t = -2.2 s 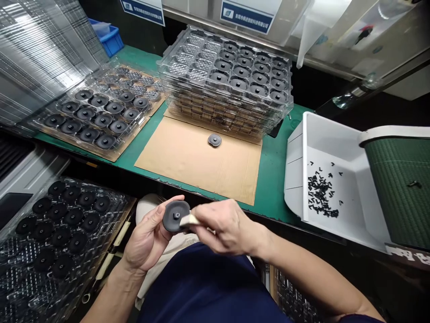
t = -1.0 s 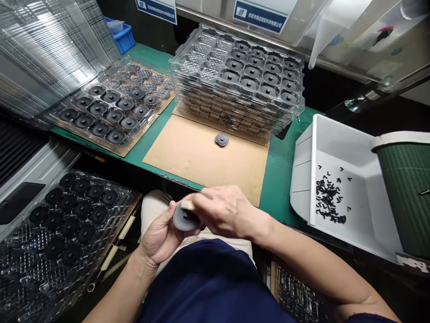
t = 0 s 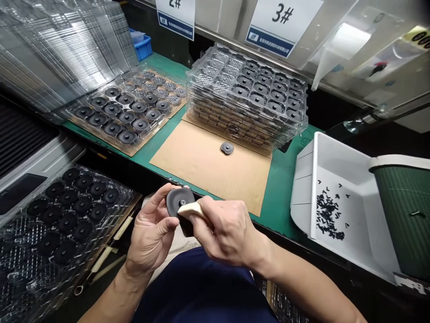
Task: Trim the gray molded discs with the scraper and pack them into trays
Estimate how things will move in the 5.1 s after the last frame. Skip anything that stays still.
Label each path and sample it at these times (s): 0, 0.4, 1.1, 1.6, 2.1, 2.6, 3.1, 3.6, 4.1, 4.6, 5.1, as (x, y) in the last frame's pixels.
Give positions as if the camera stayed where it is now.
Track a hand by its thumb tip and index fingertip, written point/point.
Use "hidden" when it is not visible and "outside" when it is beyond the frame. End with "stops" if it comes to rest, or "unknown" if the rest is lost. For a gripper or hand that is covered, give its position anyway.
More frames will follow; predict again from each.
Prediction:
gray molded disc: (180, 203) (179, 204) (185, 206) (186, 210) (187, 225) (183, 230) (178, 206) (190, 216) (203, 217) (203, 232) (201, 215)
cream wedge-shaped scraper: (191, 210) (197, 207) (203, 209) (206, 212) (199, 214) (181, 217) (194, 214) (235, 171) stops
left hand: (182, 214)/(170, 185) (178, 214)/(169, 189) (177, 212)/(177, 188) (176, 217)/(178, 191) (176, 211)/(190, 202) (176, 210)/(188, 206) (178, 219)/(167, 189) (196, 220)/(195, 194) (208, 206)/(210, 204) (216, 219)/(215, 219) (209, 215)/(204, 196)
right hand: (191, 217)/(194, 221) (198, 215)/(207, 222) (206, 217)/(216, 223) (211, 217)/(219, 222) (204, 221)/(211, 222) (194, 220)/(197, 218) (196, 218)/(201, 223) (234, 172)/(237, 174) stops

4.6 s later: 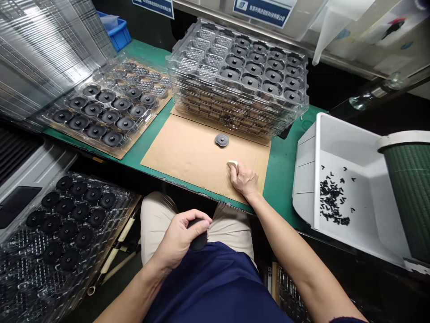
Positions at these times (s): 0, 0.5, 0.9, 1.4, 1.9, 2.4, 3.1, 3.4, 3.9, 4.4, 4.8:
gray molded disc: (198, 236) (197, 217) (188, 217) (197, 209) (196, 211) (196, 215) stops
left hand: (211, 221)/(211, 221) (205, 218)/(199, 196) (195, 210)/(193, 205) (187, 203)/(195, 196) (195, 206)/(195, 197) (196, 206)/(194, 203) stops

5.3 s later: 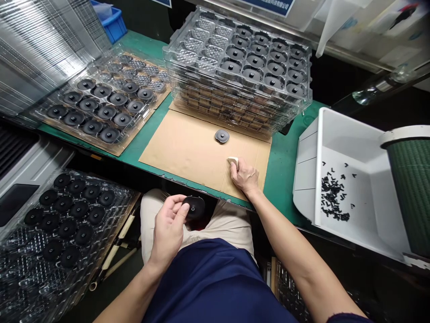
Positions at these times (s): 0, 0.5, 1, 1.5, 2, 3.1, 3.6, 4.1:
gray molded disc: (194, 207) (192, 218) (194, 210) (205, 222) (203, 220) hidden (223, 129) (207, 37)
cream wedge-shaped scraper: (232, 161) (232, 160) (232, 160) (233, 161) (233, 161) (228, 160) (208, 149) (209, 151)
left hand: (189, 204)/(186, 200) (185, 227)/(191, 236) (188, 220)/(194, 221) (203, 215)/(201, 215) (200, 212)/(200, 210) unknown
right hand: (232, 163)/(237, 166) (232, 163)/(236, 166) (232, 164)/(236, 166) (232, 163)/(237, 166) (232, 164)/(236, 166) (231, 162)/(230, 164) (208, 154)/(208, 153) (211, 155)/(210, 155)

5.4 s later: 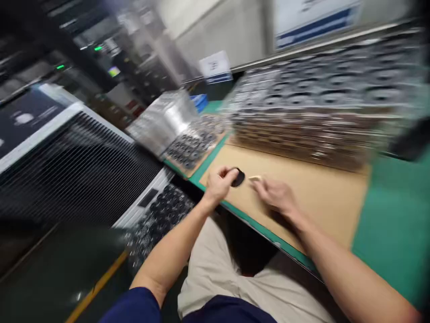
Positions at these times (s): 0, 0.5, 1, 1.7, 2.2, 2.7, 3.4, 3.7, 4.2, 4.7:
gray molded disc: (236, 177) (212, 265) (212, 264) (207, 252) (204, 260) (208, 265) (209, 272) (209, 263) (207, 269) (206, 277)
cream wedge-shaped scraper: (255, 179) hidden hidden (215, 253) (215, 256) (214, 262) (214, 268) (215, 272) (210, 260) (205, 267)
left hand: (237, 175)/(234, 181) (209, 254)/(203, 266) (206, 265)/(213, 257) (201, 263)/(210, 240) (194, 255)/(209, 244) (201, 250)/(214, 252) (204, 254)/(219, 259) (202, 249)/(216, 250) (200, 250)/(214, 257) (204, 252)/(212, 273)

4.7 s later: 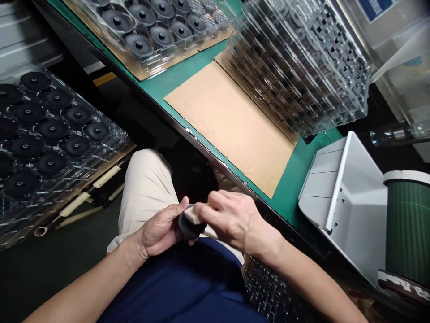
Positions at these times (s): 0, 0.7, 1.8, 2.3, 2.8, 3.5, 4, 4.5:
gray molded disc: (191, 223) (187, 215) (181, 195) (183, 204) (183, 198) (182, 211) (180, 226) (189, 190)
cream wedge-shaped scraper: (192, 214) (186, 209) (198, 201) (208, 202) (206, 199) (198, 204) (184, 216) (193, 194)
left hand: (190, 198)/(200, 217) (183, 190)/(197, 196) (172, 196)/(181, 176) (175, 196)/(187, 186) (175, 193)/(184, 182) (176, 198)/(191, 196) (182, 202)/(192, 218) (188, 205)/(182, 176)
right hand: (204, 216)/(198, 211) (196, 212)/(198, 211) (202, 211)/(211, 219) (204, 215)/(212, 220) (204, 212)/(211, 218) (197, 211)/(206, 215) (190, 221)/(189, 215) (191, 207)/(204, 217)

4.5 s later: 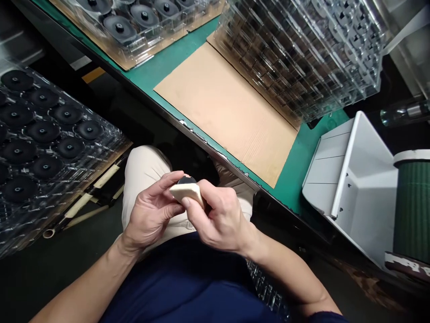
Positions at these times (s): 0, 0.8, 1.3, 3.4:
gray molded disc: (187, 187) (196, 202) (219, 198) outside
cream wedge-shaped scraper: (187, 193) (266, 152) (290, 140) hidden
left hand: (187, 203)/(180, 172) (184, 212)/(187, 176) (212, 200)/(213, 179) unknown

